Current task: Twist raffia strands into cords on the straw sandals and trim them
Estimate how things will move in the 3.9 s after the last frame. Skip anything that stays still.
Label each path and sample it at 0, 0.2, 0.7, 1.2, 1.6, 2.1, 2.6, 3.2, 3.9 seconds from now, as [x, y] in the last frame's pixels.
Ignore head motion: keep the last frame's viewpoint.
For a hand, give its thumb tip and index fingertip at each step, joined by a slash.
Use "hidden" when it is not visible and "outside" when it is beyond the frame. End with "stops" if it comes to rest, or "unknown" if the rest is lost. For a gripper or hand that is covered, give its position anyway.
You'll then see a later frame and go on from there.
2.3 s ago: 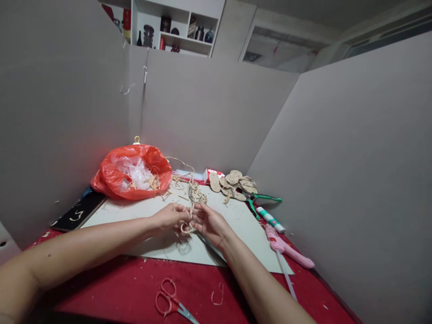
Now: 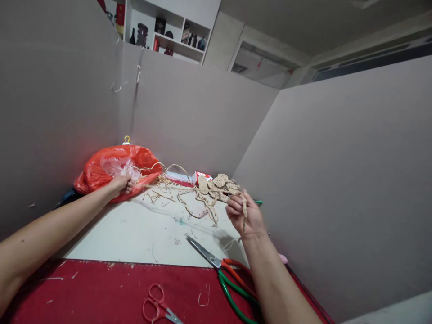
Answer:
twisted raffia cord: [194, 192] [198, 193] [181, 205] [188, 227] [184, 224] [171, 219] [174, 231] [170, 241] [171, 234]
large scissors with red and green handles: [220, 265] [220, 265] [220, 265] [220, 265] [220, 265] [220, 265] [220, 265] [219, 266] [231, 262]
left hand: [136, 176]/[136, 184] [146, 183]/[136, 193] [190, 229]/[188, 239] [182, 253]/[178, 265] [177, 235]/[172, 242] [179, 232]/[168, 237] [171, 231]/[165, 237] [167, 214]/[162, 216] [165, 220]/[165, 209]
right hand: [240, 187]/[244, 201] [241, 189]/[243, 200] [195, 195]/[194, 204] [208, 188]/[208, 197] [195, 211]/[193, 213] [182, 258]/[181, 236] [183, 251]/[181, 268] [226, 270]/[220, 258] [240, 282]/[236, 273]

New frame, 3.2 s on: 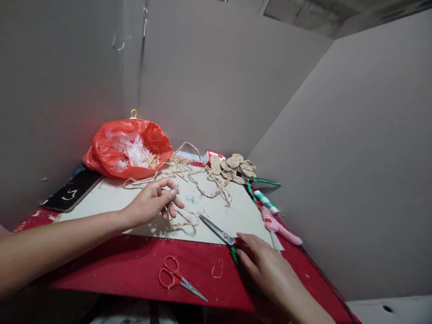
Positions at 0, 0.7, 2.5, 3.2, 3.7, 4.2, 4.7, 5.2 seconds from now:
twisted raffia cord: [186, 219] [187, 212] [167, 186] [158, 176] [161, 181] [162, 183] [162, 181] [169, 178]
large scissors with red and green handles: [232, 242] [245, 239] hidden [186, 199] [186, 201] [186, 200] [186, 199] [211, 187]
left hand: [181, 191]/[176, 194] [181, 197]/[179, 186] [168, 191]/[167, 196] [157, 183]/[160, 186] [159, 186]/[161, 185] [161, 185]/[161, 182] [159, 185]/[159, 182] [163, 189]/[168, 184]
right hand: [239, 246]/[233, 235] [252, 257]/[248, 249] unknown

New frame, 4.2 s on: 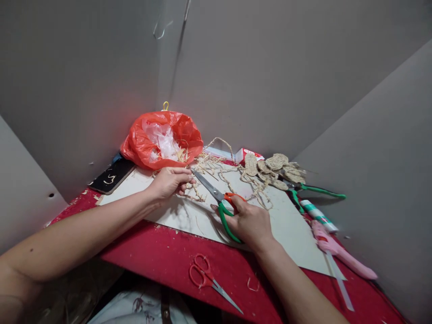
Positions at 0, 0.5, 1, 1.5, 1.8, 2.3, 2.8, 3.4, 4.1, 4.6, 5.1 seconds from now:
twisted raffia cord: [197, 176] [196, 174] [204, 172] [224, 205] [226, 203] [221, 204] [217, 194] [194, 172] stops
large scissors with red and green handles: [221, 198] [221, 197] [259, 187] [261, 188] [271, 187] [264, 186] [248, 185] [219, 198] [219, 198] [218, 200] [216, 201]
left hand: [196, 179]/[195, 175] [193, 178]/[194, 175] [197, 183]/[202, 178] [226, 216]/[226, 211] [222, 213]/[217, 209] [208, 215]/[214, 213] [211, 198]/[211, 205] [191, 179]/[193, 184] [194, 177]/[194, 186] stops
right hand: [216, 206]/[226, 202] [217, 206]/[228, 203] [233, 192]/[237, 205] [231, 193]/[236, 194] [239, 191]/[246, 192] [234, 192]/[242, 193] [232, 190]/[233, 200] [215, 208]/[222, 202] [215, 208]/[223, 201] [215, 209]/[224, 205] [214, 210]/[223, 207]

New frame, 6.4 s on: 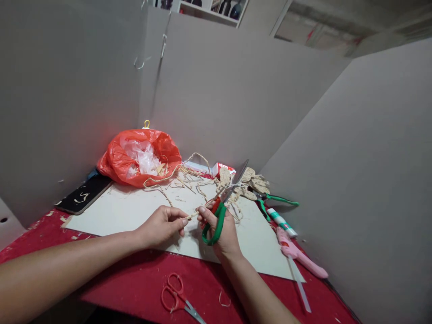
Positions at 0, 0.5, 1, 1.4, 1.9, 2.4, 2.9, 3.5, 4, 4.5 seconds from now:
twisted raffia cord: [193, 214] [201, 214] [198, 213] [200, 215] [203, 212] [199, 214] [193, 204] [189, 203] [187, 201] [178, 185]
large scissors with red and green handles: [223, 200] [248, 199] [234, 195] [237, 196] [239, 197] [231, 195] [214, 183] [207, 183] [205, 180] [209, 205]
left hand: [190, 221]/[192, 226] [183, 221]/[184, 230] [190, 220]/[193, 215] [192, 215]/[195, 226] [197, 214]/[200, 229] [197, 224]/[195, 228] [193, 210]/[193, 218] [184, 210]/[184, 218] [183, 210]/[182, 212] [177, 197]/[172, 201]
right hand: [200, 206]/[207, 207] [222, 200]/[231, 202] [211, 202]/[217, 203] [213, 202]/[220, 202] [213, 202]/[222, 203] [210, 202]/[217, 204] [197, 193]/[204, 194] [193, 192]/[197, 196] [190, 188]/[195, 194] [201, 215]/[206, 215]

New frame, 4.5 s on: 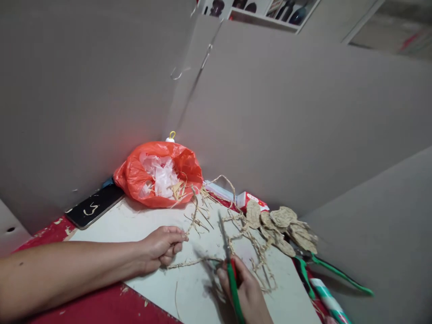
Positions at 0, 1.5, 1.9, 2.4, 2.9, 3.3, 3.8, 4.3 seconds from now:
twisted raffia cord: [193, 221] [190, 220] [192, 219] [192, 219] [192, 220] [197, 218] [214, 251] [217, 259]
large scissors with red and green handles: [228, 257] [218, 264] [217, 264] [218, 266] [219, 265] [254, 266] [251, 246] [266, 251]
left hand: [189, 238]/[182, 239] [195, 234]/[191, 235] [195, 235]/[190, 235] [192, 233]/[190, 236] [193, 233]/[187, 236] [192, 230]/[190, 236] [205, 261]/[197, 268] [207, 261]/[202, 264]
right hand: [216, 268]/[222, 268] [214, 279]/[221, 271] [213, 280]/[223, 275] [213, 280]/[227, 283] [218, 276]/[226, 274] [236, 265]/[241, 269] [221, 260]/[225, 259] [233, 254]/[240, 256]

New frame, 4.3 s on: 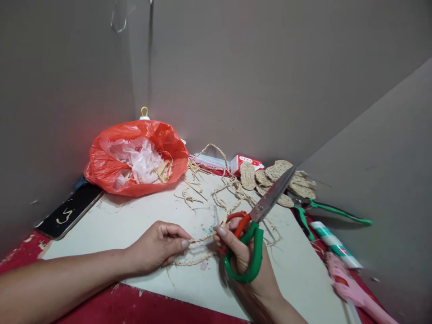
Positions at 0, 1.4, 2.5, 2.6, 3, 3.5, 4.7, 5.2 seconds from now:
twisted raffia cord: [205, 238] [192, 215] [186, 221] [185, 220] [181, 209] [180, 210] [181, 203] [182, 204]
large scissors with red and green handles: [255, 216] [220, 232] [212, 230] [210, 230] [209, 233] [207, 233] [209, 235] [208, 237]
left hand: [192, 243]/[191, 246] [176, 215]/[181, 220] [176, 221]/[182, 222] [177, 223]/[182, 221] [173, 216]/[173, 213] [172, 217]/[175, 213] [168, 210]/[171, 204] [169, 209]/[168, 208]
right hand: [220, 228]/[229, 227] [210, 243]/[219, 240] [210, 239]/[218, 234] [209, 239]/[219, 235] [206, 245]/[218, 236] [208, 242]/[218, 236] [210, 245]/[219, 239] [204, 249]/[213, 239]

